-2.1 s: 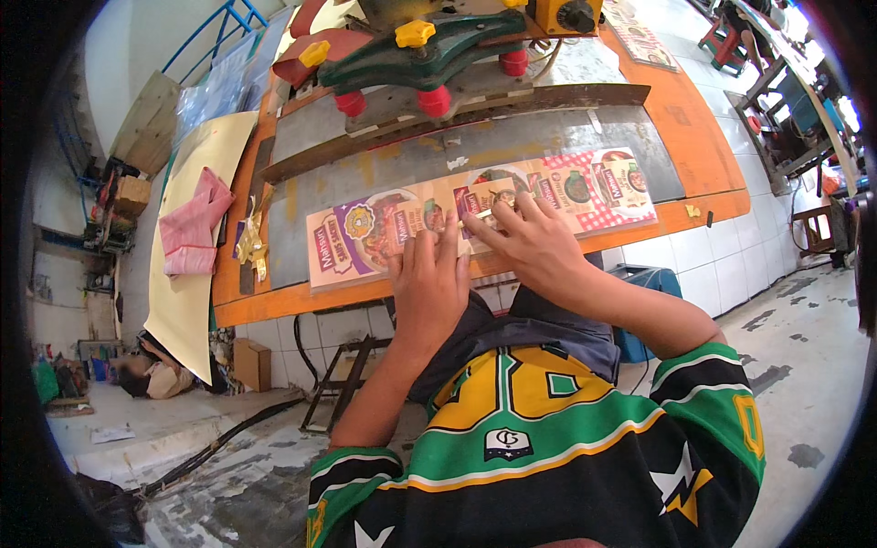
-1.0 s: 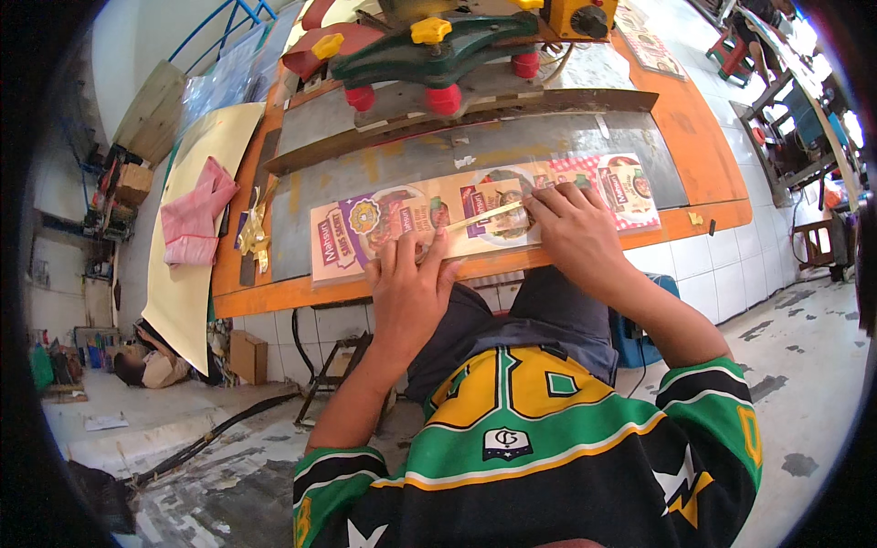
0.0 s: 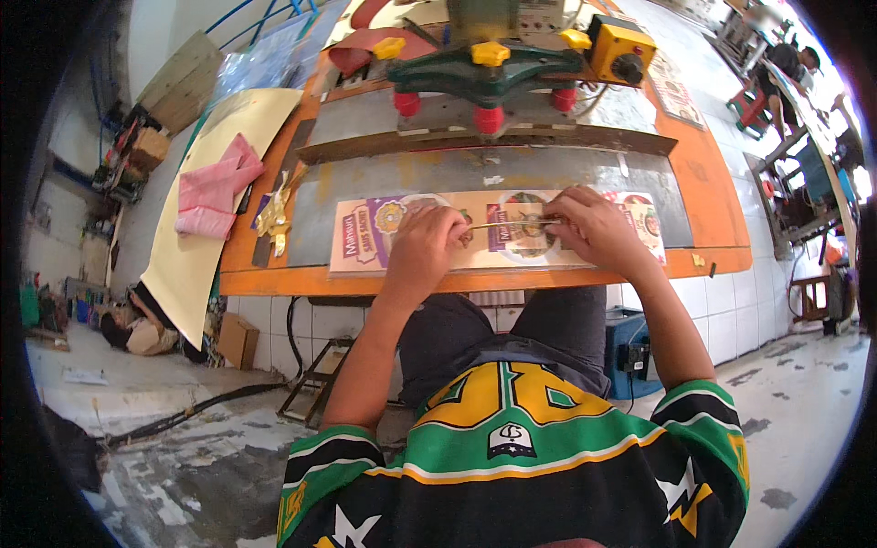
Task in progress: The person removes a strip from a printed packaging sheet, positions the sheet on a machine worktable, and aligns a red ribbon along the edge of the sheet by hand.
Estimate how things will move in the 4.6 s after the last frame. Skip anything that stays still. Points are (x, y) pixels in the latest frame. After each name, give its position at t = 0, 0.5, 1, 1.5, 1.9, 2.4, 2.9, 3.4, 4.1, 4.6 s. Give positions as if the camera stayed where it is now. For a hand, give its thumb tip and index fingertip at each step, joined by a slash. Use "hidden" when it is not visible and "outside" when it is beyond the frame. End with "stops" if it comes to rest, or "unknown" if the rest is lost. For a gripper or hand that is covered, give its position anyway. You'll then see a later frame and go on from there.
thin gold strip: (511, 223) (506, 221) (488, 231) (429, 236) (440, 257) (462, 226) (387, 196) (353, 164) (369, 171) (365, 161)
left hand: (465, 228)/(456, 223) (462, 228)/(458, 227) (434, 237)/(432, 232) (458, 247)/(470, 231) (420, 247)/(432, 241) (432, 250)/(439, 255) (398, 195)/(408, 215) (372, 164)/(374, 182) (398, 205)/(394, 182) (402, 186)/(393, 164)
right hand: (556, 228)/(552, 213) (556, 222)/(558, 213) (534, 228)/(536, 225) (489, 258)/(499, 263) (497, 290)/(513, 292) (512, 261)/(526, 272) (509, 226)/(515, 227) (543, 191)/(545, 186) stops

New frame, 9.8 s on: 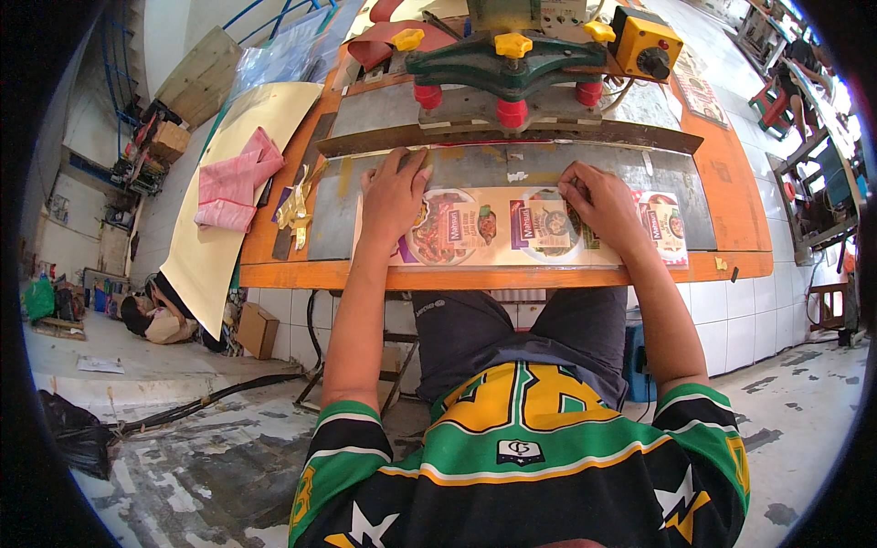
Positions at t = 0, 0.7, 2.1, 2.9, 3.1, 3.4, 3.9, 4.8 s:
printed packaging sheet in clear plastic: (522, 226) (522, 226) (529, 224) (511, 194) (511, 180) (506, 179) (507, 178) (519, 236)
left hand: (424, 173)/(422, 152) (425, 172)/(422, 150) (345, 209)/(327, 202) (342, 187)/(339, 187) (349, 177)/(344, 179) (343, 178)/(339, 179) (344, 178)/(341, 182) (340, 216)/(334, 217)
right hand: (566, 187)/(570, 183) (566, 187)/(570, 183) (664, 206)/(668, 196) (670, 190)/(673, 198) (664, 173)/(669, 184) (655, 172)/(663, 177) (653, 170)/(661, 174) (671, 189)/(673, 190)

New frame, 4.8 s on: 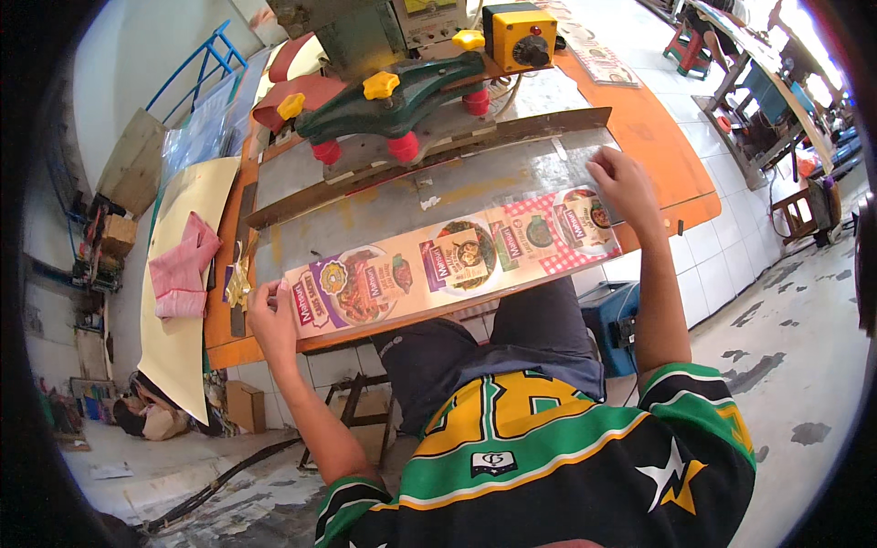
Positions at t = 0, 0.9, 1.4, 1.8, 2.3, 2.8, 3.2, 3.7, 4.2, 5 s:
printed packaging sheet in clear plastic: (449, 260) (455, 260) (450, 243) (444, 218) (431, 225) (448, 264) stops
left hand: (282, 284)/(278, 285) (302, 257)/(293, 249) (291, 275)/(283, 268) (284, 256)/(277, 251) (271, 256)/(268, 252) (271, 281)/(274, 287) stops
right hand: (592, 169)/(595, 168) (572, 153)/(579, 147) (595, 184)/(611, 194) (594, 167)/(595, 164) (586, 161)/(585, 161) (578, 172)/(582, 169) (550, 174)/(549, 159) (584, 163)/(583, 154) stops

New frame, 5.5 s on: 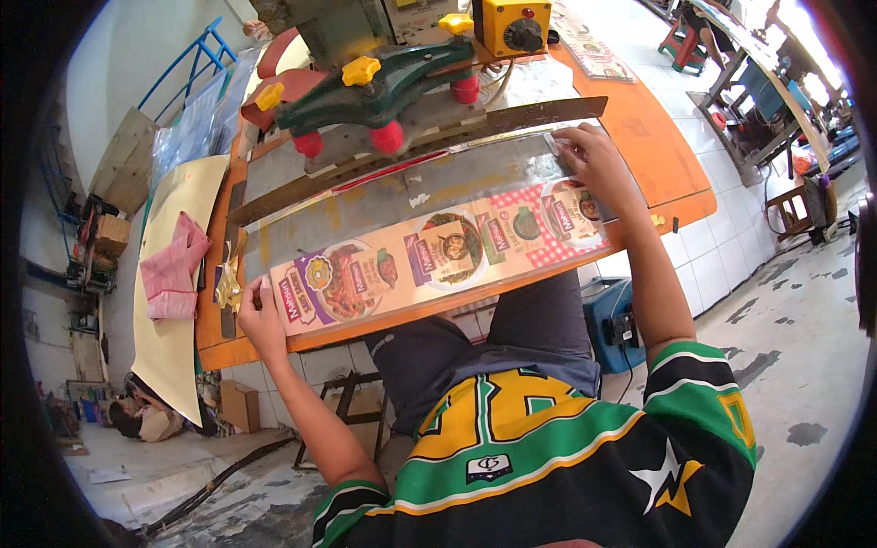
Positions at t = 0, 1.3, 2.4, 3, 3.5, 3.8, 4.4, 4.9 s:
left hand: (262, 281)/(264, 278) (264, 281)/(265, 277) (264, 280)/(266, 279) (265, 279)/(266, 277) (302, 246)/(298, 230) (468, 219)/(470, 201) (513, 170)/(495, 145) (519, 168)/(500, 143)
right hand: (563, 147)/(559, 137) (539, 138)/(539, 137) (541, 141)/(542, 137) (542, 143)/(546, 137) (549, 139)/(553, 136) (551, 141)/(552, 139) (551, 142)/(550, 140) (551, 145)/(544, 137)

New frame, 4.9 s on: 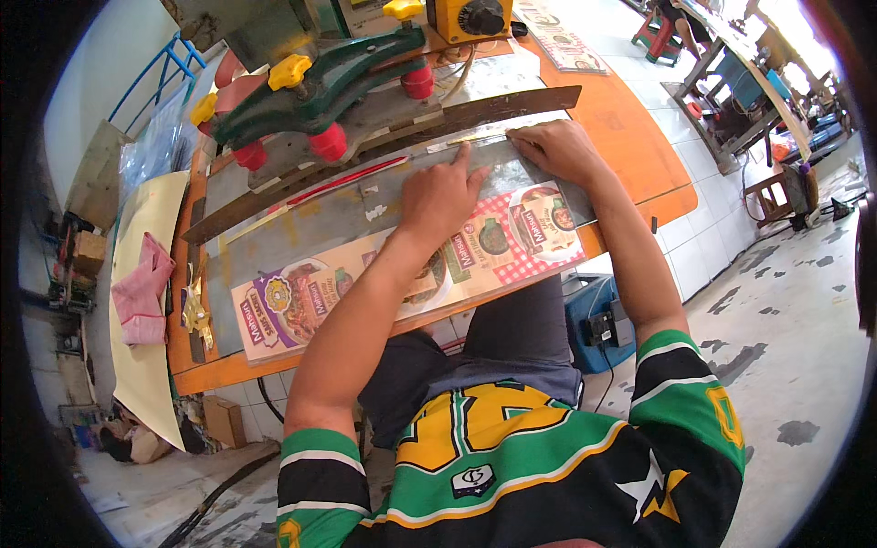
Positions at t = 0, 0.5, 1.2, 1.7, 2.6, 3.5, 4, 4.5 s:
thin gold strip: (467, 138) (478, 136) (488, 135) (488, 133) (490, 134) stops
right hand: (521, 145)/(514, 137) (526, 148)/(515, 136) (543, 146)/(533, 136) (540, 142)/(527, 132) (543, 142)/(534, 135) (543, 141)/(531, 133) (548, 143)/(536, 133) (541, 142)/(527, 132)

